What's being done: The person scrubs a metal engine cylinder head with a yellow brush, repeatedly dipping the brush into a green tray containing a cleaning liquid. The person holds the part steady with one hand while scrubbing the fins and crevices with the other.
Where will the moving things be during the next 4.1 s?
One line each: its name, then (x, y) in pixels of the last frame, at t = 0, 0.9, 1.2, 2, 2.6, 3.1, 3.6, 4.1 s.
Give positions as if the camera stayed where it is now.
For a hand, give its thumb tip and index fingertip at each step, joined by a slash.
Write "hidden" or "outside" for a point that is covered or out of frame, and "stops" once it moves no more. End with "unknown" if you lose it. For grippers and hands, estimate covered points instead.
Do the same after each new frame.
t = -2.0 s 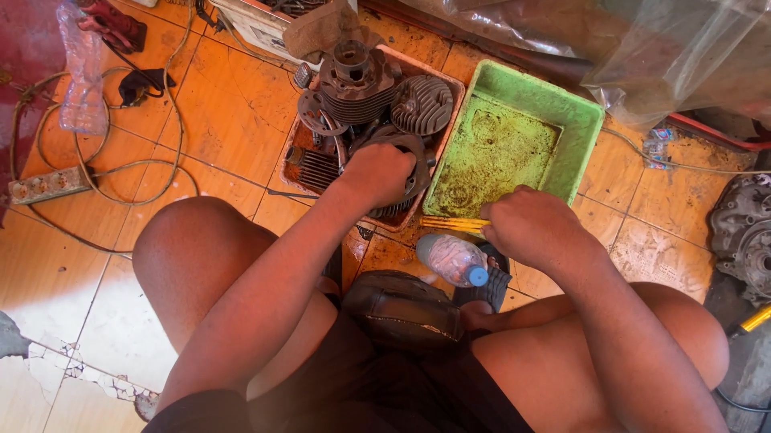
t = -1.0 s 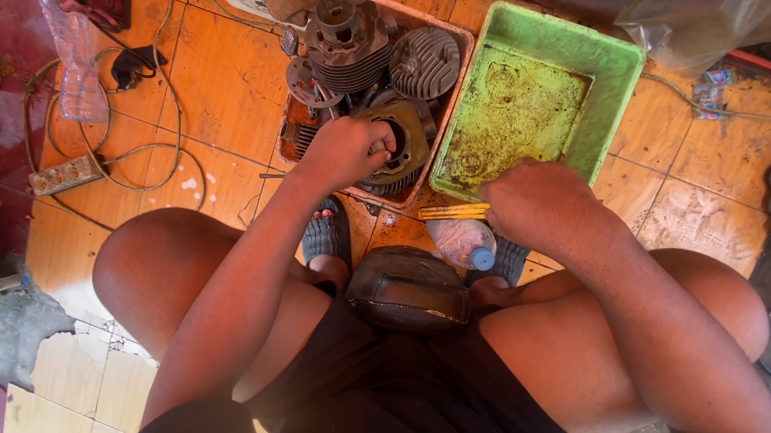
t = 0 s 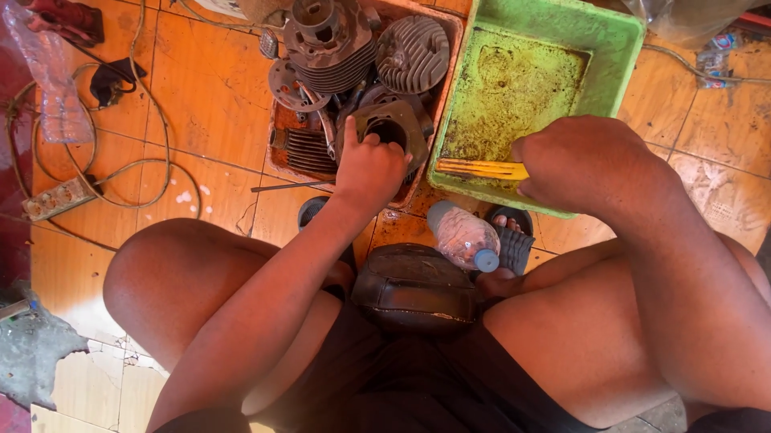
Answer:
yellow-handled scrub brush: (496, 170) (500, 107) (472, 130) (440, 130) (400, 137) (378, 214) (389, 164) (396, 156)
dark finned engine cylinder: (388, 142) (386, 145) (379, 154) (377, 154) (376, 156) stops
left hand: (403, 157)/(383, 163) (346, 122)/(347, 156) (334, 135)/(348, 156) (342, 146)/(350, 155) (356, 165)/(336, 157) (363, 175)/(342, 160) stops
right hand: (537, 188)/(544, 173) (530, 134)/(563, 132) (496, 151)/(524, 152) (482, 129)/(471, 122) (415, 145)/(414, 129) (367, 279)/(370, 243) (373, 198)/(370, 159) (383, 176)/(389, 146)

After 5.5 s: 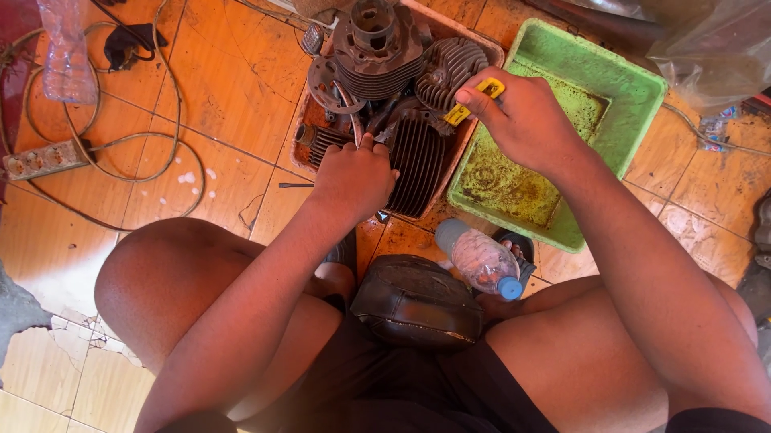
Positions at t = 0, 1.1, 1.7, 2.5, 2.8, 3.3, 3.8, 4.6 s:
yellow-handled scrub brush: (467, 106) (461, 121) (459, 115) (459, 117) (455, 117) (453, 115) (450, 119) (406, 171)
dark finned engine cylinder: (413, 162) (412, 166) (412, 166) (411, 165) (412, 165) (414, 164) (413, 165) (390, 172)
left hand: (392, 172)/(369, 154) (393, 173)/(369, 155) (394, 173)/(370, 155) (395, 174)/(370, 155) (394, 174)/(371, 154) (394, 178)/(373, 154) (400, 172)/(374, 160) (368, 119)/(372, 118)
right hand: (463, 96)/(468, 101) (448, 125)/(460, 123) (447, 116)/(459, 112) (444, 121)/(456, 116) (439, 121)/(450, 118) (435, 120)/(448, 116) (436, 126)/(448, 120) (394, 224)/(399, 186)

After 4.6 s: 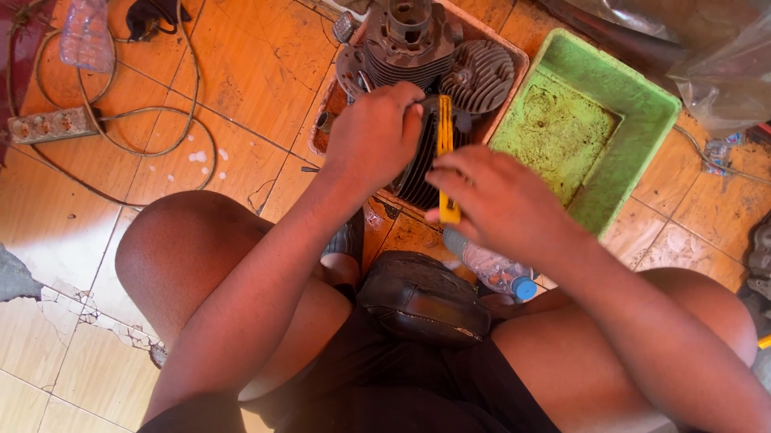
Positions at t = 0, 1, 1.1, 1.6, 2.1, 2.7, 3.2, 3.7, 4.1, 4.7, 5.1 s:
yellow-handled scrub brush: (447, 156) (454, 150) (451, 144) (495, 151) (520, 82) (521, 90) (526, 90) (497, 131) (497, 120) (514, 142) (490, 158)
dark finned engine cylinder: (423, 159) (430, 159) (431, 158) (434, 154) (441, 152) (441, 152) (441, 152) (441, 154) (441, 149) (438, 153) (446, 143)
left hand: (408, 102)/(411, 102) (412, 109)/(409, 82) (412, 113)/(405, 84) (414, 123)/(400, 110) (422, 162)/(426, 126) (423, 174)/(429, 138) (420, 182)/(431, 150) (422, 177)/(437, 142) (430, 187)/(444, 154) (435, 179)/(447, 151) (443, 185)/(447, 147)
right hand: (430, 209)/(436, 172) (477, 186)/(481, 140) (476, 203)/(480, 159) (504, 180)/(502, 140) (518, 152)/(526, 105) (531, 143)/(541, 97) (539, 133)/(549, 95) (516, 150)/(506, 124) (519, 143)/(510, 112) (532, 158)/(519, 132) (486, 187)/(487, 155)

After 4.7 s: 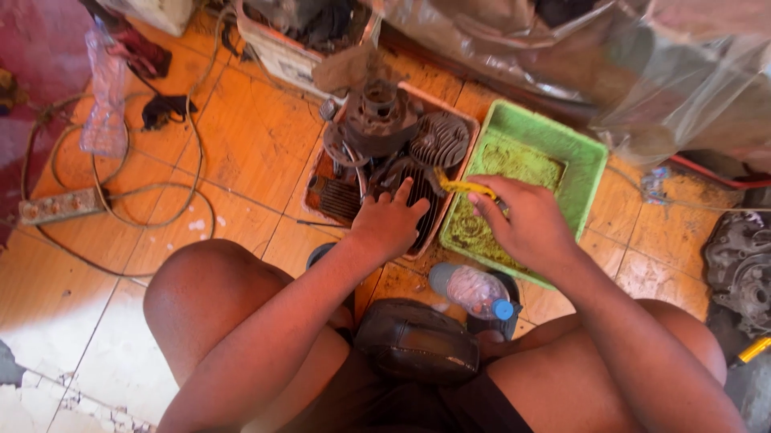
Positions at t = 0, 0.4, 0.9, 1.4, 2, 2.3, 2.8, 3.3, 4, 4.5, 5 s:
yellow-handled scrub brush: (465, 186) (449, 200) (453, 225) (471, 221) (443, 204) (440, 212) (426, 218) (420, 232) (418, 228) (419, 233) (406, 204)
dark finned engine cylinder: (412, 206) (418, 198) (414, 230) (414, 247) (400, 221) (401, 208) (394, 213) (397, 209) stops
left hand: (412, 228)/(420, 204) (420, 232)/(420, 201) (388, 246)/(423, 209) (416, 241)/(418, 220) (401, 240)/(410, 175) (393, 242)/(409, 170) (390, 240)/(406, 170) (389, 239)/(406, 167) (389, 239)/(405, 164) (391, 237)/(398, 154) (387, 243)/(381, 179)
right hand: (480, 197)/(468, 179) (449, 223)/(447, 199) (447, 229)/(454, 220) (464, 222)/(458, 212) (435, 206)/(438, 197) (443, 239)/(436, 206) (432, 251)/(427, 223) (422, 282)/(406, 248) (418, 266)/(408, 239) (417, 278)/(409, 255) (408, 243)/(406, 217)

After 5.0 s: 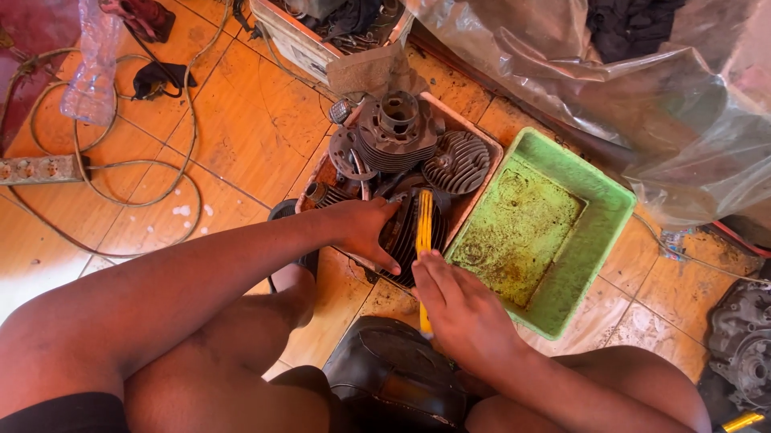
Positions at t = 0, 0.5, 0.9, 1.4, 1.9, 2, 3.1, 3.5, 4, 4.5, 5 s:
yellow-handled scrub brush: (424, 247) (420, 240) (413, 256) (416, 231) (427, 231) (429, 217) (430, 196) (435, 198) (457, 202) (447, 213) (457, 201)
right hand: (420, 291)/(423, 263) (417, 284)/(417, 258) (399, 299)/(397, 274) (405, 273)/(402, 249) (420, 253)/(417, 231) (431, 237)/(421, 219) (425, 202)/(420, 191) (429, 201)/(423, 193) (447, 203)/(440, 194) (448, 222)/(436, 209) (450, 199)/(446, 192)

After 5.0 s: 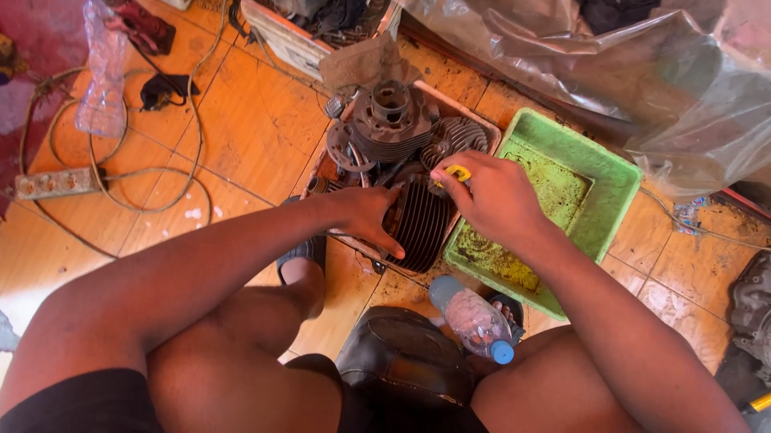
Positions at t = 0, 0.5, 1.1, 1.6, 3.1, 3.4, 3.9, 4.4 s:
yellow-handled scrub brush: (451, 176) (441, 168) (432, 177) (434, 183) (451, 168) (442, 172) (440, 155) (444, 152)
right hand: (442, 174)/(440, 168) (432, 169)/(426, 165) (423, 178)/(416, 172) (426, 190)/(419, 179) (440, 168)/(438, 169) (429, 175)/(427, 174) (432, 157)/(441, 170) (428, 151)/(433, 154)

